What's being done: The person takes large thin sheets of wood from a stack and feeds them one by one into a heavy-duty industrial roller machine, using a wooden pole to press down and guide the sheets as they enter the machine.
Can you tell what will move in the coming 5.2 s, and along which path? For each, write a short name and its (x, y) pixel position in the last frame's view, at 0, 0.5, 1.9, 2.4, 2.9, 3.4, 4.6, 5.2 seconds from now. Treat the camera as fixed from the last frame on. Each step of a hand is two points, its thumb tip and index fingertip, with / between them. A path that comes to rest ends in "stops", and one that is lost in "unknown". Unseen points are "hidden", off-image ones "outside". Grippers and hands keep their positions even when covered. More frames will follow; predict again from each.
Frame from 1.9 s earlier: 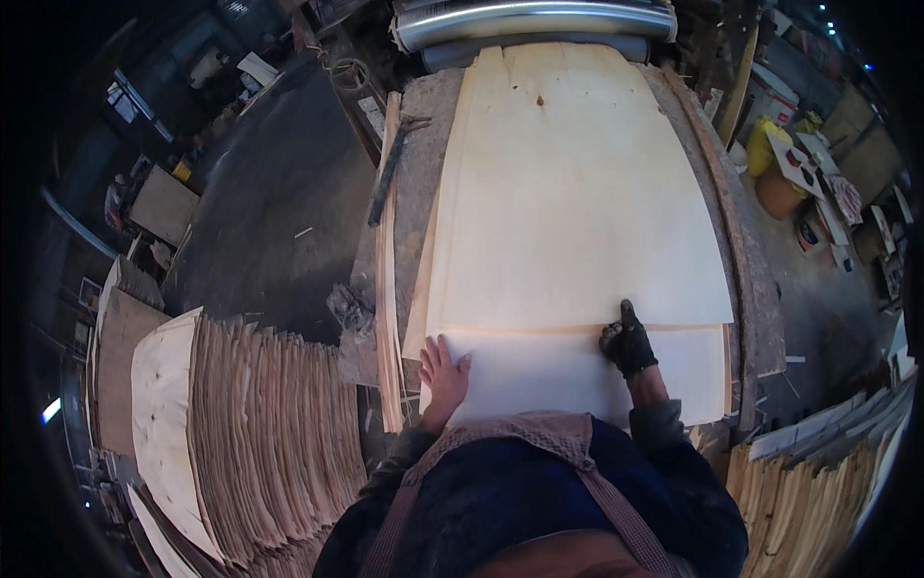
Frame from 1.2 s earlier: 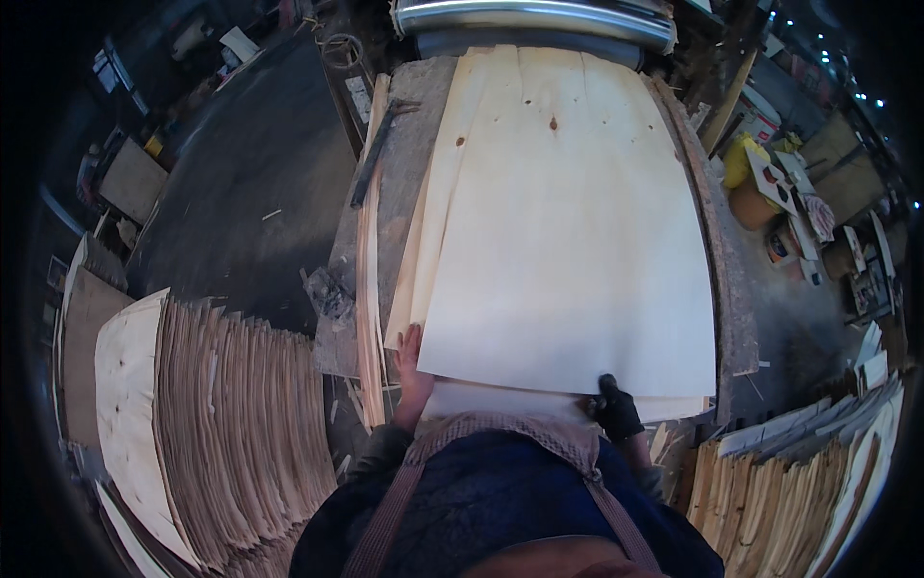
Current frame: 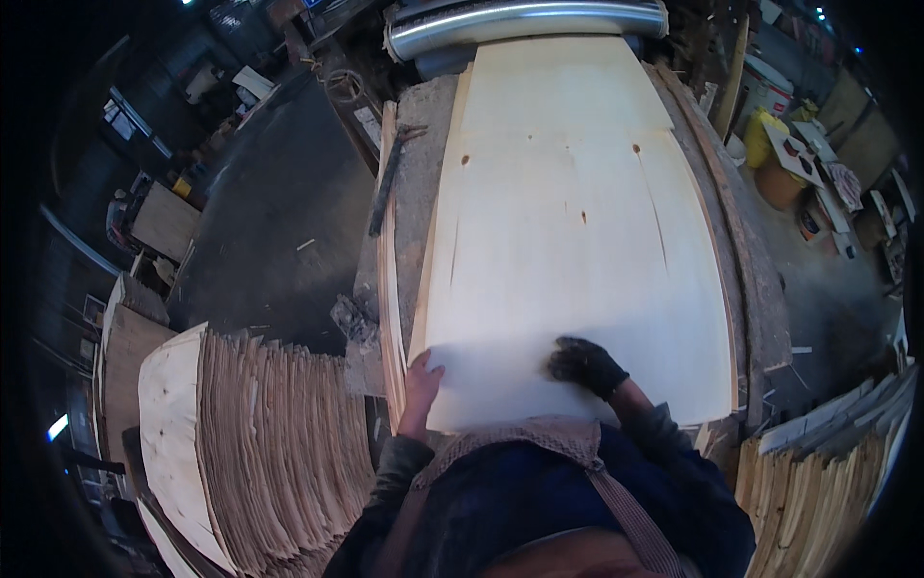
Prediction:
pale wood veneer sheet: (575, 253) (551, 256) (502, 80) hidden hidden hidden hidden hidden
pale wood veneer sheet: hidden hidden (524, 288) (565, 212) (562, 127) (510, 83) hidden hidden
pale wood veneer sheet: hidden hidden hidden (560, 394) (560, 394) (553, 272) (578, 127) (519, 81)
pale wood veneer sheet: hidden hidden hidden hidden hidden hidden (578, 316) (552, 286)
left hand: (440, 368)/(428, 350) (407, 337)/(403, 310) (438, 352)/(434, 328) (444, 356)/(427, 339) (462, 371)/(436, 350) (455, 360)/(450, 332) (449, 374)/(437, 358) (424, 358)/(419, 331)
right hand: (576, 344)/(562, 339) (606, 430)/(603, 421) (605, 421)/(594, 426) (607, 346)/(602, 357) (601, 266)/(589, 261) (599, 408)/(584, 404) (599, 293)/(589, 286) (609, 422)/(596, 428)

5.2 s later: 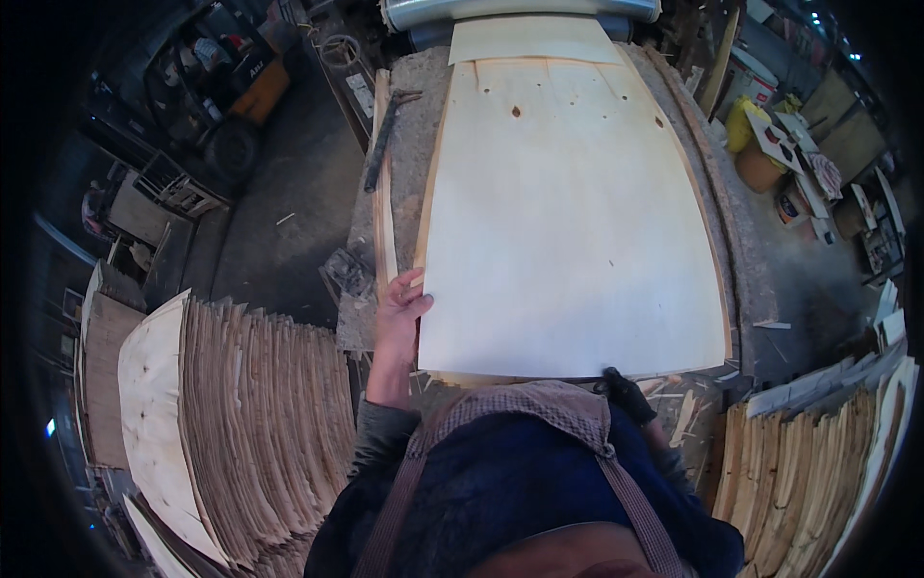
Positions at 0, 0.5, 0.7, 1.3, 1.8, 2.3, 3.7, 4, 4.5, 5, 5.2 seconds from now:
pale wood veneer sheet: (566, 214) (585, 142) (589, 120) (555, 34) (555, 34) hidden hidden hidden hidden hidden hidden
pale veneer sheet with a split: hidden (587, 309) (587, 309) (582, 213) (564, 202) (578, 133) hidden hidden hidden hidden hidden
pale veneer sheet with small knots: hidden hidden hidden hidden hidden (570, 323) (584, 156) (595, 112) (566, 24) stops
veneer sheet with large dark knots: hidden hidden hidden hidden hidden hidden (559, 356) (559, 356) (559, 356) (563, 209) (564, 198)
left hand: (430, 300)/(424, 273) (451, 328)/(426, 308) (467, 337)/(437, 315) (441, 329)/(430, 309) (435, 306)/(428, 272) (467, 334)/(435, 312) (446, 316)/(426, 295) (465, 335)/(432, 315) (451, 328)/(445, 308) (432, 308)/(420, 273) (426, 306)/(414, 277)
right hand: (610, 370)/(597, 377) (610, 288)/(605, 294) (603, 247)/(598, 241) (589, 334)/(573, 329) (611, 376)/(601, 382) (601, 264)/(592, 266) (599, 336)/(611, 333) (608, 240)/(600, 248) (592, 300)/(581, 291) (619, 370)/(601, 374) (624, 357)/(610, 368)

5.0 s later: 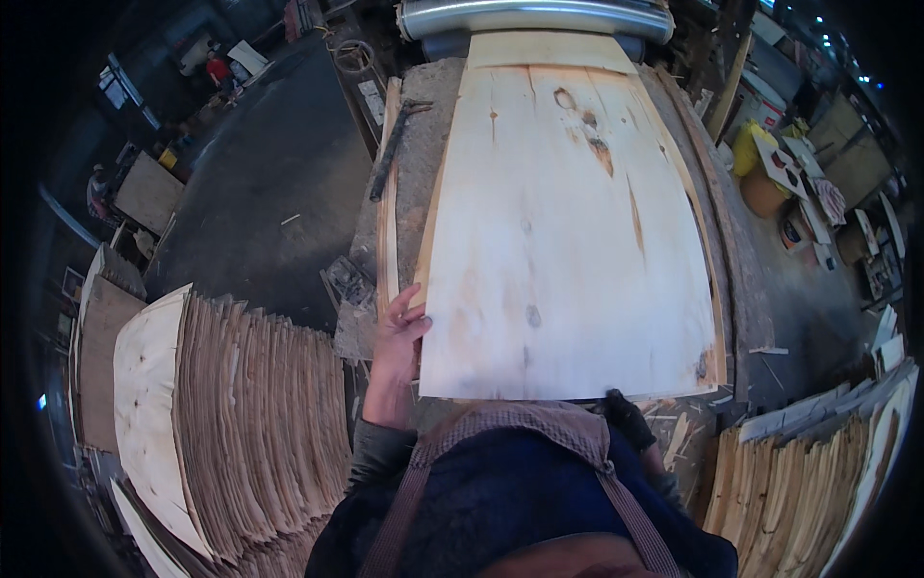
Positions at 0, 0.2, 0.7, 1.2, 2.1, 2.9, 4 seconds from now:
veneer sheet with large dark knots: (563, 231) (565, 221) (574, 152) (562, 86) hidden hidden hidden
veneer sheet with rows of knots: hidden hidden (564, 336) (572, 260) (570, 161) (559, 71) hidden
veneer sheet with two long brown knots: hidden hidden hidden hidden (563, 349) (571, 248) (571, 152)
left hand: (429, 324)/(419, 289) (423, 322)/(413, 292) (464, 360)/(434, 337) (459, 355)/(443, 333) (458, 351)/(430, 328) (439, 334)/(432, 328) (468, 349)/(437, 325)
right hand: (613, 392)/(595, 396) (618, 380)/(604, 390) (591, 269)/(589, 265) (584, 337)/(568, 331) (607, 289)/(602, 292) (590, 372)/(573, 366) (603, 258)/(590, 250)

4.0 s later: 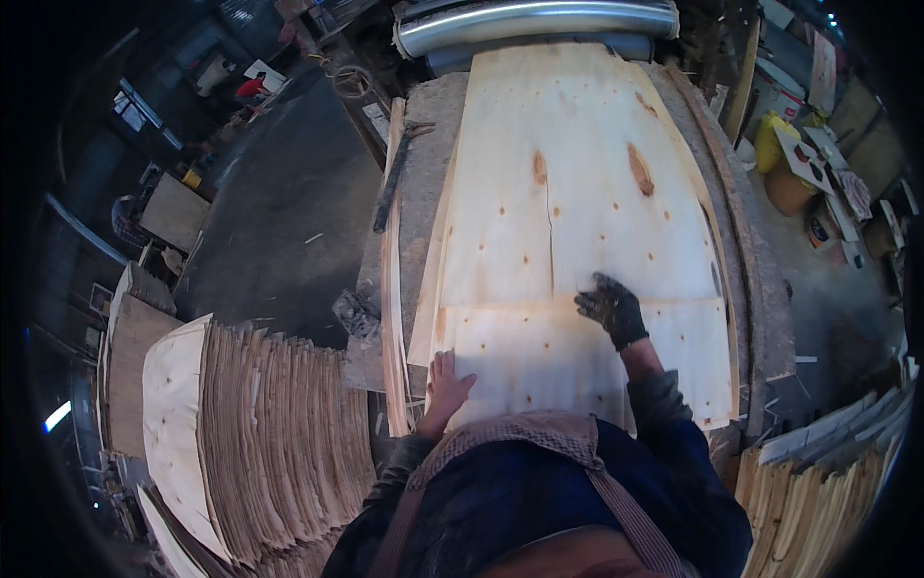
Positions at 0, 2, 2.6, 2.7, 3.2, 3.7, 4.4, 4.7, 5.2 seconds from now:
veneer sheet with small knots: (575, 361) (568, 121) (523, 64) (523, 64) hidden hidden hidden hidden hidden
knotty veneer sheet with dark marks: hidden (574, 311) (564, 261) (560, 256) (566, 205) (563, 129) (511, 56) (511, 56) hidden
veneer sheet with orange stripes: hidden hidden hidden hidden (561, 393) (561, 393) (559, 257) (552, 252) (568, 206)
left hand: (473, 378)/(443, 353) (450, 367)/(439, 349) (445, 360)/(440, 331) (441, 356)/(436, 327) (446, 321)/(438, 302) (465, 370)/(442, 348) (429, 337)/(429, 323) (412, 333)/(413, 319) (437, 321)/(428, 305)
right hand: (608, 286)/(595, 277) (584, 279)/(573, 270) (603, 422)/(594, 421) (606, 426)/(599, 426) (621, 357)/(611, 359) (574, 279)/(560, 273) (605, 440)/(598, 437) (612, 439)/(606, 437) (616, 357)/(619, 354)

